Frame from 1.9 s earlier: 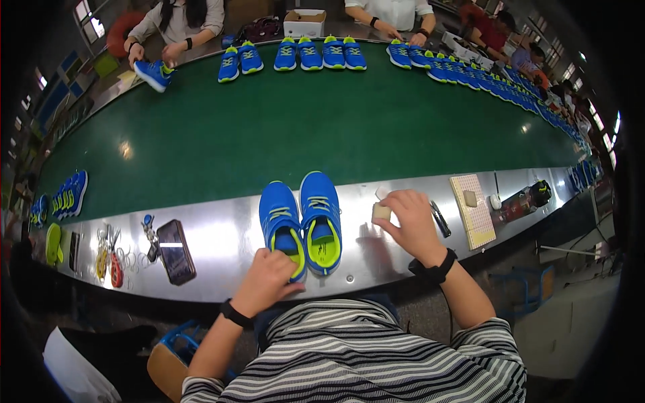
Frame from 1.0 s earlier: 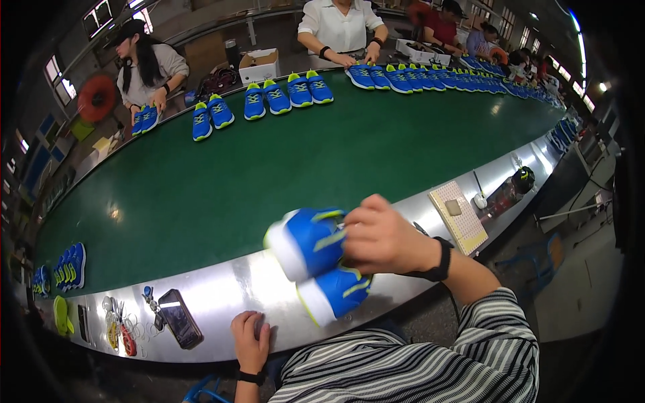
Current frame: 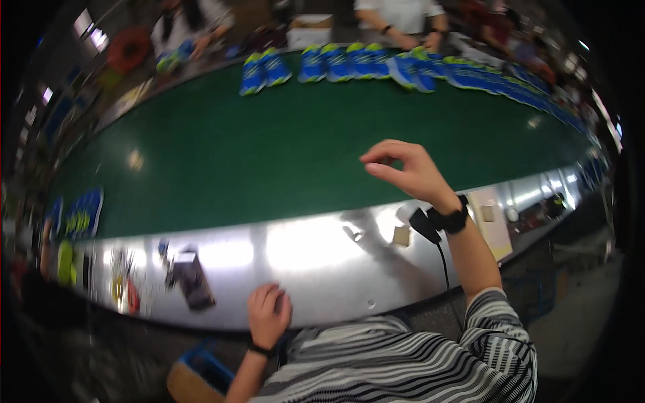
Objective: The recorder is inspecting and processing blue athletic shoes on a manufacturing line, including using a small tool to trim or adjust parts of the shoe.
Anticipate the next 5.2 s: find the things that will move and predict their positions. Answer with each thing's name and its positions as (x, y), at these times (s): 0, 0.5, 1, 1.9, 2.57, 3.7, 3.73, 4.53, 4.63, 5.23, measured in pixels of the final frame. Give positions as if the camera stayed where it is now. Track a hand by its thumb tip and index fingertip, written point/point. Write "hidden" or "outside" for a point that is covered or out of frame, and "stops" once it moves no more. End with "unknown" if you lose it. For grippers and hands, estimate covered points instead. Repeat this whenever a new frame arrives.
left hand: (285, 298)/(281, 293) (294, 294)/(292, 290) (434, 343)/(433, 334) (443, 347)/(444, 342) (443, 342)/(443, 336) (367, 234)/(366, 234) (354, 222)/(354, 222) (301, 197)/(307, 198) (305, 199)/(311, 200) (273, 159)/(272, 157)
right hand: (371, 170)/(367, 162) (332, 208)/(328, 208) (334, 206)/(329, 209) (329, 209)/(326, 211) (330, 207)/(326, 208) (322, 205)/(318, 208) (322, 205)/(317, 208) (322, 206)/(313, 207) (323, 208)/(314, 206) (345, 140)/(344, 123)

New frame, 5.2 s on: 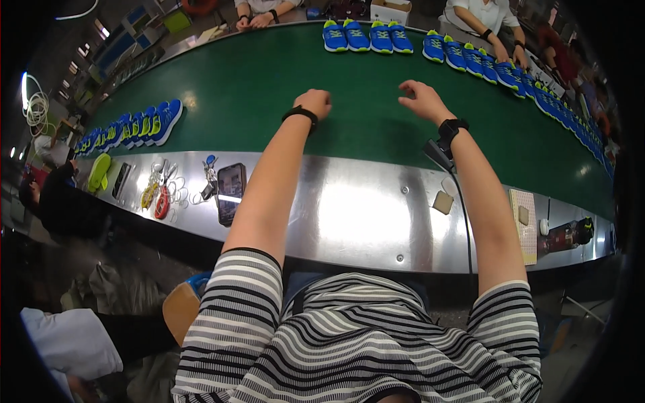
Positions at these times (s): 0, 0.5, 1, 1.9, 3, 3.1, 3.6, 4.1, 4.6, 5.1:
left hand: (329, 108)/(329, 107) (339, 105)/(338, 103) (368, 66)/(365, 66) (371, 163)/(374, 161) (375, 165)/(376, 165) (376, 166)/(378, 165) (379, 168)/(381, 167) (379, 167)/(382, 166) (363, 166)/(365, 165) (366, 172)/(369, 168)
right hand: (399, 104)/(400, 90) (415, 115)/(413, 99) (388, 125)/(385, 111) (393, 169)/(386, 164) (389, 171)/(383, 166) (390, 173)/(384, 168) (390, 174)/(386, 169) (566, 231)/(573, 205) (565, 268)/(591, 199) unknown

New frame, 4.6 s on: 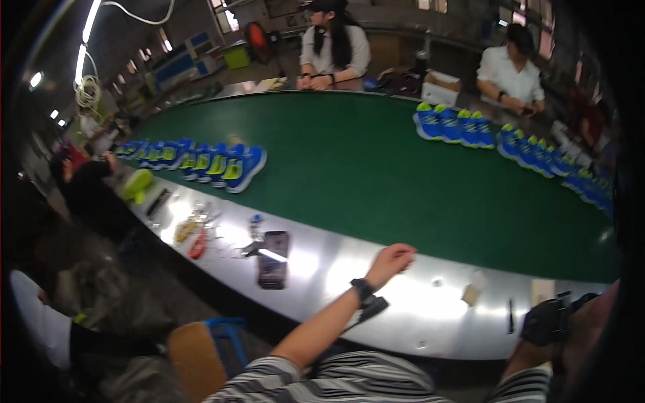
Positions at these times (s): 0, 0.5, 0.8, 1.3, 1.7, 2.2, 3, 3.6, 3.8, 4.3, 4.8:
blue athletic shoe: (246, 168) (246, 168) (246, 168) (246, 168) (246, 168) (267, 177) (409, 281) (268, 171) (285, 167) stops
blue athletic shoe: (230, 165) (230, 165) (230, 165) (230, 165) (230, 165) (248, 168) (385, 256) (247, 162) (266, 159) stops
left hand: (406, 256)/(407, 256) (406, 261)/(410, 257) (410, 265)/(413, 262) (412, 259)/(416, 257) (392, 239)/(394, 235) (250, 181)/(241, 174) (378, 301)/(364, 296) (252, 158)/(244, 149) (336, 195)/(335, 187) (423, 244)/(425, 243) (413, 238)/(414, 239)

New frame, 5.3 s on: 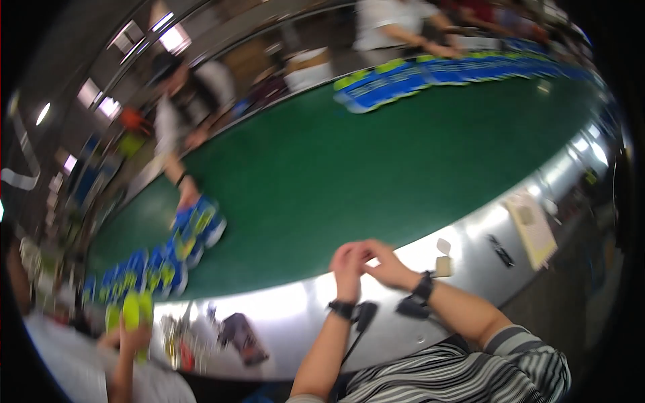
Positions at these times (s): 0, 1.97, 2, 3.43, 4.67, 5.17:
left hand: (356, 247)/(359, 246) (354, 248)/(358, 246) (354, 248)/(358, 246) (343, 250)/(347, 249) (337, 251)/(342, 250) (337, 250)/(342, 250)
right hand: (358, 264)/(358, 253) (354, 263)/(351, 252) (354, 263)/(351, 252) (342, 267)/(341, 255) stops

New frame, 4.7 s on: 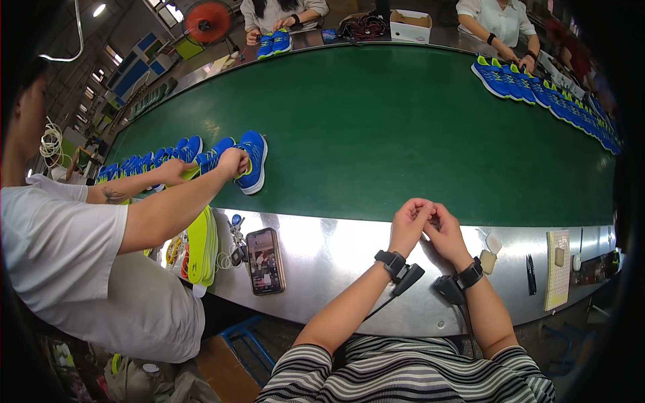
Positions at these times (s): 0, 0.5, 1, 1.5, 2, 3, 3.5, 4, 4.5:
blue athletic shoe: (251, 161) (251, 161) (251, 161) (251, 161) (251, 161) (459, 266) (474, 275) (507, 270) (495, 289)
blue athletic shoe: (215, 157) (215, 157) (215, 157) (215, 157) (238, 156) (435, 286) (446, 286) (473, 293) (448, 304)
left hand: (428, 204)/(431, 206) (429, 204)/(431, 205) (431, 204)/(433, 205) (422, 195)/(421, 192) (251, 178)/(213, 153) (388, 295)/(373, 268) (374, 302)/(384, 280) (383, 316)/(383, 293) (373, 329)/(365, 287)
right hand: (421, 221)/(423, 208) (422, 220)/(423, 208) (423, 220)/(424, 208) (424, 223)/(424, 210) (423, 229)/(422, 217) (442, 292)/(461, 248) (456, 307)/(456, 260) (471, 307)/(493, 279) (470, 317)/(473, 266)

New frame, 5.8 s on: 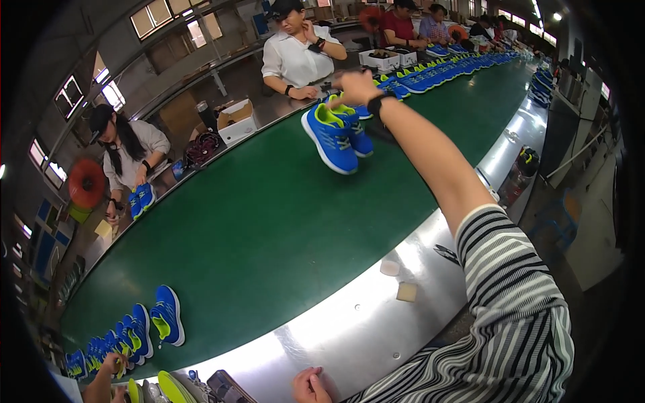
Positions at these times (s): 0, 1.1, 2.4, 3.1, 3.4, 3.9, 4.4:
blue athletic shoe: (167, 315) (176, 308) (341, 329) (352, 318) (348, 308) (348, 314) (346, 320)
blue athletic shoe: (139, 332) (152, 320) (306, 381) (325, 364) stops
left hand: (313, 376)/(317, 371) (176, 316)/(168, 318) (338, 348)/(319, 340) (333, 351)/(304, 341) (329, 342)/(298, 334) (327, 348)/(299, 341) (323, 348)/(301, 340)
right hand: (330, 108)/(337, 93) (377, 334)/(367, 324) (366, 306)/(351, 279) (370, 309)/(360, 286) (360, 294)/(353, 275) (368, 292)/(358, 288) (363, 304)/(354, 286)

